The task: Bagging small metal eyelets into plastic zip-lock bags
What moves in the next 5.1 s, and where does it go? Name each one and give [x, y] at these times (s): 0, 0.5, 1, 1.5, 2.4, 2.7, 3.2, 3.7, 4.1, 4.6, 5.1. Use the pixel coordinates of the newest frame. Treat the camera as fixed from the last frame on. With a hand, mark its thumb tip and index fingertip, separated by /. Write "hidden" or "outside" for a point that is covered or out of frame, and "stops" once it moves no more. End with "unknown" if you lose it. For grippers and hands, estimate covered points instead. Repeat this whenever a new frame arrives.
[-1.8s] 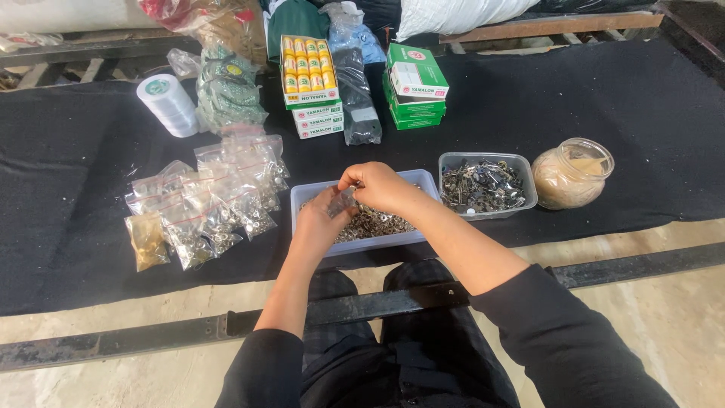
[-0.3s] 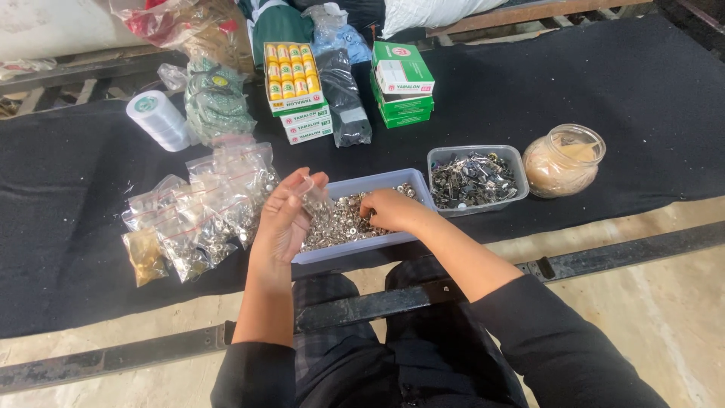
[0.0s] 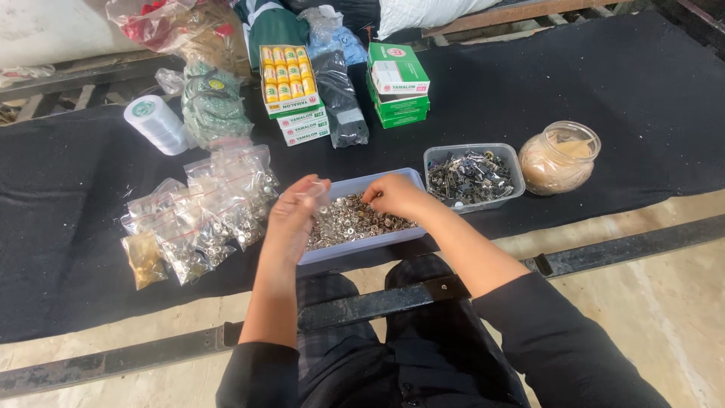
clear zip-lock bag of eyelets: [321, 207] [340, 205] [336, 206] [344, 211] [354, 225] [354, 253] [196, 242] [214, 240] stops
left hand: [314, 196]/[315, 176] [352, 217]/[343, 190] [348, 212]/[339, 189] [363, 233]/[362, 220] [366, 238]/[370, 228] [354, 243]/[361, 233] [212, 234]/[216, 229] [194, 242]/[160, 232] [326, 224]/[295, 185] [336, 231]/[317, 195] [336, 229]/[315, 194]
right hand: [373, 206]/[365, 203] [351, 195]/[339, 191] [363, 191]/[341, 194] [343, 202]/[349, 199] [368, 211]/[369, 214] [372, 237]/[369, 236] [434, 251]/[425, 242] [439, 260]/[431, 252] [489, 202]/[489, 203] [581, 140]/[565, 147] [557, 134]/[548, 132]

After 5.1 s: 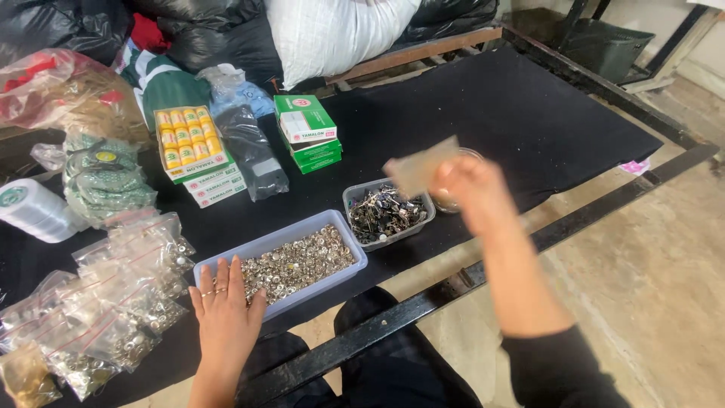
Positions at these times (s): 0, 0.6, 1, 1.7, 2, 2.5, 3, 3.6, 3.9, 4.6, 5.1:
yellowish zip-lock bag: [421, 169] [290, 347] [283, 353] [306, 338] [311, 362] [224, 270] [249, 274] [258, 282] [255, 275] [243, 273] [224, 271]
left hand: [263, 292]/[234, 260] [315, 381]/[282, 298] [314, 380]/[300, 312] [339, 353]/[325, 323] [335, 388]/[328, 357] [253, 269]/[239, 252] [260, 283]/[253, 261] [280, 296]/[272, 274] [273, 283]/[260, 266] [266, 280]/[251, 259] [246, 272]/[231, 257]
right hand: [442, 169]/[437, 167] [307, 327]/[296, 339] [316, 313]/[309, 289] [331, 339]/[317, 333] [334, 369]/[343, 365] [253, 293]/[249, 295] [257, 276]/[252, 277] [270, 288]/[272, 292] [269, 260]/[261, 260] [260, 260]/[241, 261] [272, 294]/[268, 281]

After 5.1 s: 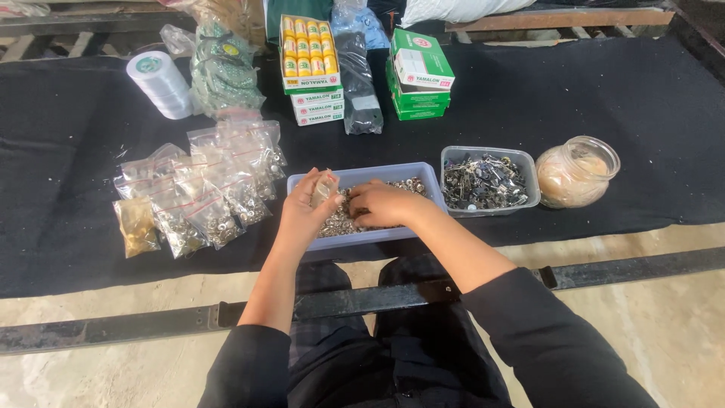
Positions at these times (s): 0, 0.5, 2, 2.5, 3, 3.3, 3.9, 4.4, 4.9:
yellowish zip-lock bag: [324, 190] [332, 193] [340, 199] [341, 198] [342, 201] [345, 201] [326, 188] [334, 191] [339, 195]
left hand: [345, 198]/[332, 179] [353, 205]/[340, 187] [352, 212]/[338, 202] [351, 210]/[339, 192] [359, 216]/[350, 194] [358, 215]/[353, 197] [339, 199]/[331, 176] [351, 209]/[340, 183] [353, 208]/[340, 190]
right hand: [354, 227]/[351, 214] [388, 217]/[379, 211] [363, 188]/[346, 185] [372, 191]/[351, 196] [365, 201]/[357, 207] [368, 198]/[358, 207] [371, 181]/[351, 170] [376, 218]/[357, 205] [376, 184]/[369, 174]

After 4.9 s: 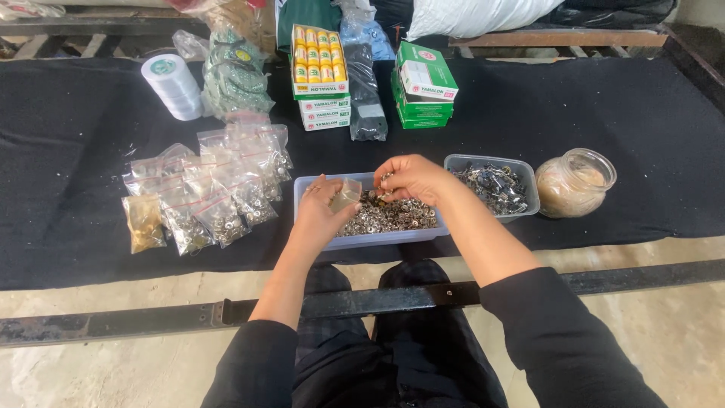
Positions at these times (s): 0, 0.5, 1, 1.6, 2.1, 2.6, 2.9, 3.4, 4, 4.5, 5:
yellowish zip-lock bag: [346, 196] [347, 194] [349, 193] [346, 193] [334, 186] [337, 189] [348, 195] [354, 194] [354, 194] [353, 194] [333, 183]
left hand: [359, 209]/[346, 191] [360, 208]/[345, 190] [360, 209]/[344, 191] [359, 206]/[344, 187] [350, 195]/[337, 181] [350, 199]/[336, 185] [361, 207]/[346, 188] [364, 211]/[349, 191] [363, 208]/[348, 189] [362, 208]/[349, 189] [348, 192]/[335, 181]
right hand: [382, 187]/[375, 177] [361, 175]/[352, 165] [363, 176]/[352, 170] [372, 174]/[355, 175] [372, 231]/[355, 217] [398, 203]/[387, 197] [392, 187]/[387, 178] [369, 172]/[362, 162] [368, 176]/[358, 169] [367, 176]/[352, 171] [393, 225]/[382, 195]

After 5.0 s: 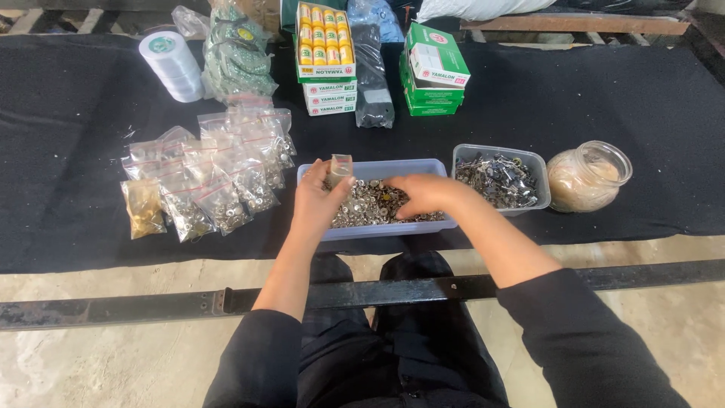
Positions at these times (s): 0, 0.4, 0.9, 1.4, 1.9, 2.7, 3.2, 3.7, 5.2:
yellowish zip-lock bag: [339, 172] [336, 173] [340, 175] [359, 186] [360, 185] [361, 185] [360, 191] [395, 200] [274, 231]
left hand: [354, 183]/[341, 170] [351, 182]/[340, 170] [356, 183]/[346, 173] [369, 201]/[355, 179] [370, 202]/[354, 181] [369, 201]/[355, 181] [373, 194]/[371, 176] [378, 204]/[408, 182] [274, 225]/[273, 243]
right hand: [399, 217]/[389, 185] [381, 210]/[369, 200] [396, 191]/[392, 183] [378, 173]/[374, 162] [369, 172]/[364, 163] [372, 170]/[365, 164] [408, 186]/[385, 160] [419, 190]/[425, 190] [445, 246]/[432, 218]

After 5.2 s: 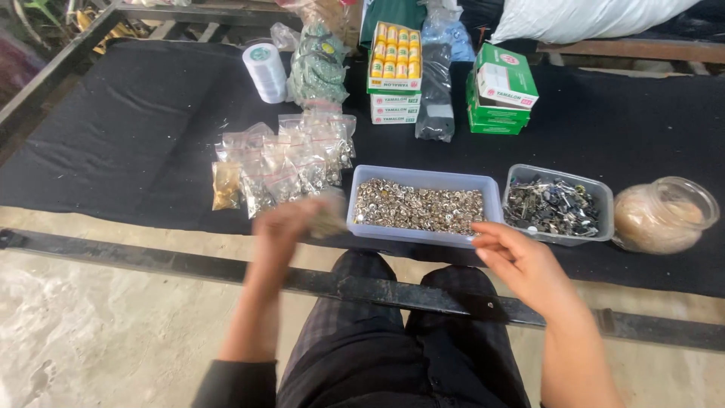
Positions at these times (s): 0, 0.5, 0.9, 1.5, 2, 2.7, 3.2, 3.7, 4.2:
yellowish zip-lock bag: [325, 215] [210, 197] [231, 172] stops
empty clear zip-lock bag: hidden hidden hidden hidden hidden hidden [700, 182] [475, 218] [441, 247]
left hand: [326, 208]/[323, 223] [206, 190]/[210, 191] [222, 194]/[194, 184] [231, 186]/[211, 176] [220, 204]/[195, 201] [269, 216]/[225, 201] [273, 212]/[229, 195] [445, 235]/[446, 204] [429, 244]/[441, 241]
right hand: [482, 255]/[472, 226] [499, 263]/[488, 240] [504, 269]/[493, 249] [493, 275]/[481, 255] [676, 203]/[674, 200] [676, 192]/[679, 210] [717, 182]/[704, 189] [503, 225]/[495, 236] [468, 272]/[463, 278]

